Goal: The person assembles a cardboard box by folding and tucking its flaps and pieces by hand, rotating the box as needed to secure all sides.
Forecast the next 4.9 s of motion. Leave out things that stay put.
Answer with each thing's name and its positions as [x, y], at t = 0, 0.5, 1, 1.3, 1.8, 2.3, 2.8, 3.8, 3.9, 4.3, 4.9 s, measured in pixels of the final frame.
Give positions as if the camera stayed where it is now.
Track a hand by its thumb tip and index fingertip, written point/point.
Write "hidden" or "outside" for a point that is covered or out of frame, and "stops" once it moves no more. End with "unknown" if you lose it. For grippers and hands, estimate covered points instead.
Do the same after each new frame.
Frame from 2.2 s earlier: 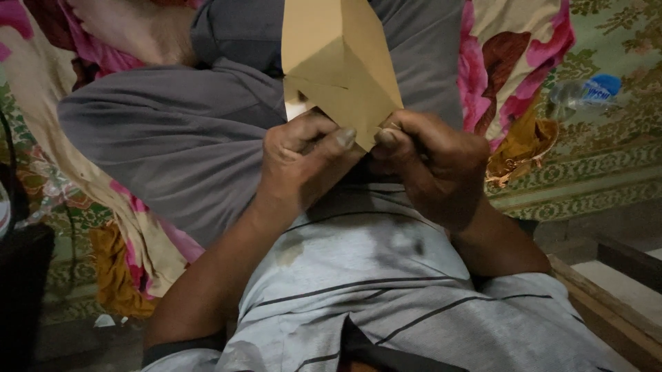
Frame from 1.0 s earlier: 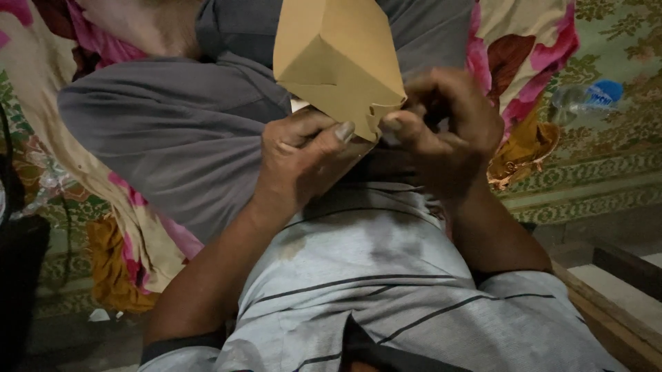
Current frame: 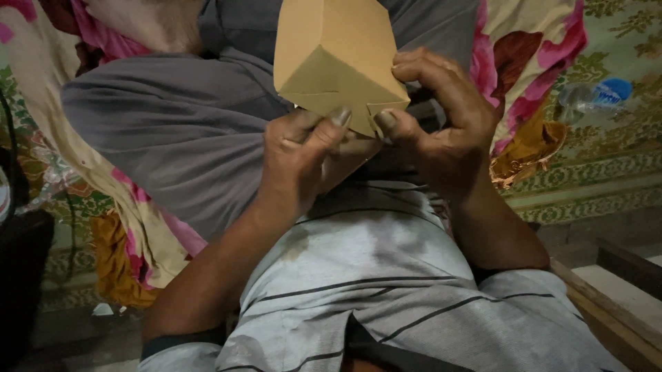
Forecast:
brown cardboard box: [339, 64] [333, 64] [337, 65] [343, 61] [338, 66] [330, 68] [319, 64] [291, 36] [295, 37] [297, 41] [301, 50]
left hand: [340, 121]/[352, 129] [331, 114]/[341, 136] [342, 124]/[350, 135] [376, 134]/[363, 123] [363, 132]/[371, 130] [353, 140]/[359, 117] [349, 123]/[349, 96] [319, 93]/[310, 72] [325, 96]/[318, 75] [333, 104]/[333, 94] [330, 122]/[322, 84]
right hand: [380, 112]/[398, 74] [373, 129]/[394, 73] [375, 119]/[395, 69] [382, 116]/[402, 71] [383, 121]/[402, 81] [385, 115]/[395, 77] [378, 117]/[385, 86] [350, 120]/[354, 125] [345, 124]/[353, 131] [345, 113]/[355, 131] [352, 96]/[361, 120]

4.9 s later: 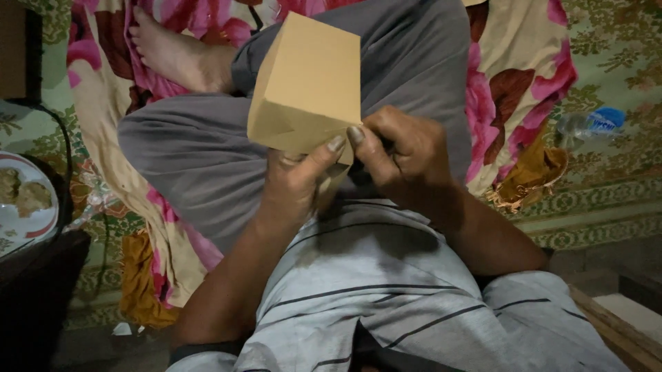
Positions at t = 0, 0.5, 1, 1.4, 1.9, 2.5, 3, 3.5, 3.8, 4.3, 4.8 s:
brown cardboard box: [308, 89] [304, 92] [303, 90] [276, 84] [417, 92] [403, 93] [374, 97] [315, 87] [300, 94] [293, 77] [296, 85]
left hand: [334, 147]/[327, 116] [336, 136]/[332, 112] [335, 125]/[334, 119] [304, 129]/[296, 106] [367, 163]/[368, 153] [309, 142]/[316, 111] [272, 104]/[278, 95] [246, 101]/[251, 95] [219, 87]/[221, 93] [203, 103]/[178, 92] [136, 244]/[135, 238]
right hand: [350, 125]/[359, 144] [348, 132]/[357, 147] [343, 135]/[354, 149] [377, 129]/[373, 145] [573, 68]/[528, 72] [468, 75]/[476, 46] [438, 68]/[436, 69] [361, 49]/[358, 42] [354, 48]/[342, 45] [352, 42]/[342, 49] [344, 52]/[340, 64]

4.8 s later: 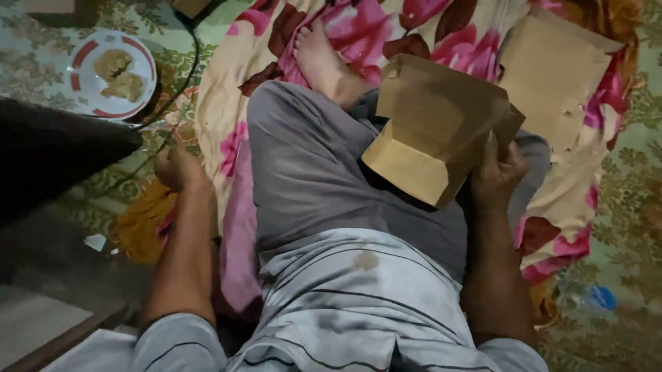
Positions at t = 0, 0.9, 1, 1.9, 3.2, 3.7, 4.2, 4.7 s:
left hand: [170, 151]/[171, 146] [106, 113]/[76, 121] [101, 117]/[73, 124] [101, 103]/[94, 146] [102, 98]/[88, 118] [107, 99]/[85, 119] [122, 115]/[95, 121] [130, 127]/[103, 122]
right hand: [491, 132]/[478, 137] [496, 138]/[486, 131] [494, 137]/[491, 125] [498, 133]/[494, 122] [501, 135]/[494, 127] [501, 134]/[495, 124] stops

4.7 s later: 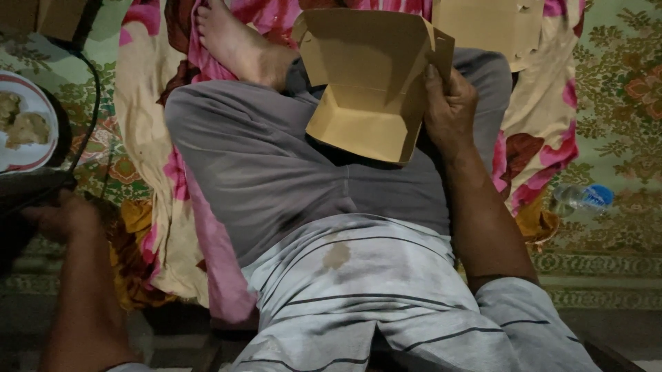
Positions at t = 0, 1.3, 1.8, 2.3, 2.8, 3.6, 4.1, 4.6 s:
brown cardboard box: [370, 86] [350, 115] [333, 123] [329, 126] [364, 102] [374, 109] [401, 99] [410, 105]
left hand: [59, 197]/[27, 202] [330, 137]/[322, 164] [341, 182]/[350, 151] [342, 175]/[340, 141] [400, 145]/[395, 111] [394, 154]/[367, 163] [421, 153]/[431, 132] [430, 147]/[435, 135]
right hand: [430, 73]/[422, 63] [389, 130]/[390, 105] [376, 149]/[372, 117] [362, 145]/[365, 122] [397, 128]/[414, 94] [392, 183]/[408, 129] [426, 121]/[424, 102] [465, 110]/[462, 99]

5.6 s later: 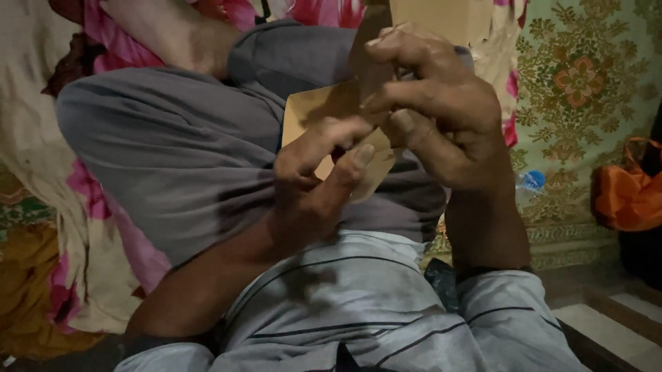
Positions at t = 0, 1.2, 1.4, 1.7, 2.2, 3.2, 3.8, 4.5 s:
brown cardboard box: [346, 103] [352, 104] [354, 103] [355, 107] [354, 109] [352, 111] [354, 110] [355, 115]
left hand: [366, 158]/[372, 137] [346, 153]/[360, 139] [349, 153]/[361, 141] [357, 168]/[358, 173] [354, 175]/[360, 167] [339, 161]/[349, 155] [348, 172]/[355, 163] [382, 182]/[383, 180]
right hand: [388, 128]/[369, 112] [362, 168]/[399, 154] [378, 182]/[402, 154] [420, 176]/[408, 153] [410, 171]/[404, 159] [411, 170]/[402, 160] [406, 175]/[408, 167] [400, 185]/[399, 189]

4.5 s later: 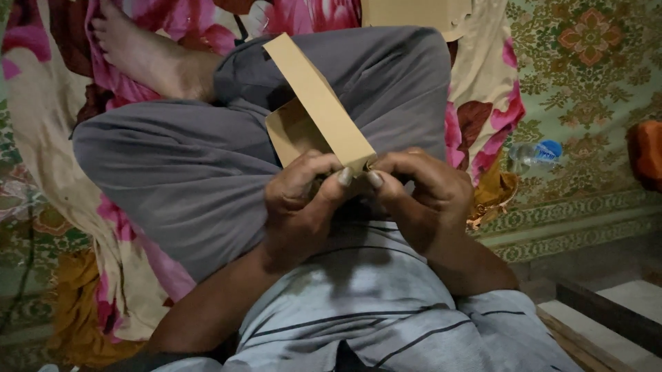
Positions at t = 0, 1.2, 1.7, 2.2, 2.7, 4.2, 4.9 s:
brown cardboard box: [317, 112] [311, 116] [308, 115] [309, 112] [309, 109] [305, 110] [302, 110]
left hand: [352, 172]/[354, 169] [345, 169]/[347, 171] [343, 170]/[349, 174] [337, 166]/[345, 172] [336, 168]/[342, 170] [333, 161]/[337, 162] [329, 159]/[334, 161]
right hand: [374, 172]/[373, 176] [371, 167]/[372, 171] [373, 159]/[373, 165] [369, 161]/[373, 163] [355, 166]/[364, 168] [356, 159]/[355, 157] [357, 159]/[359, 150]

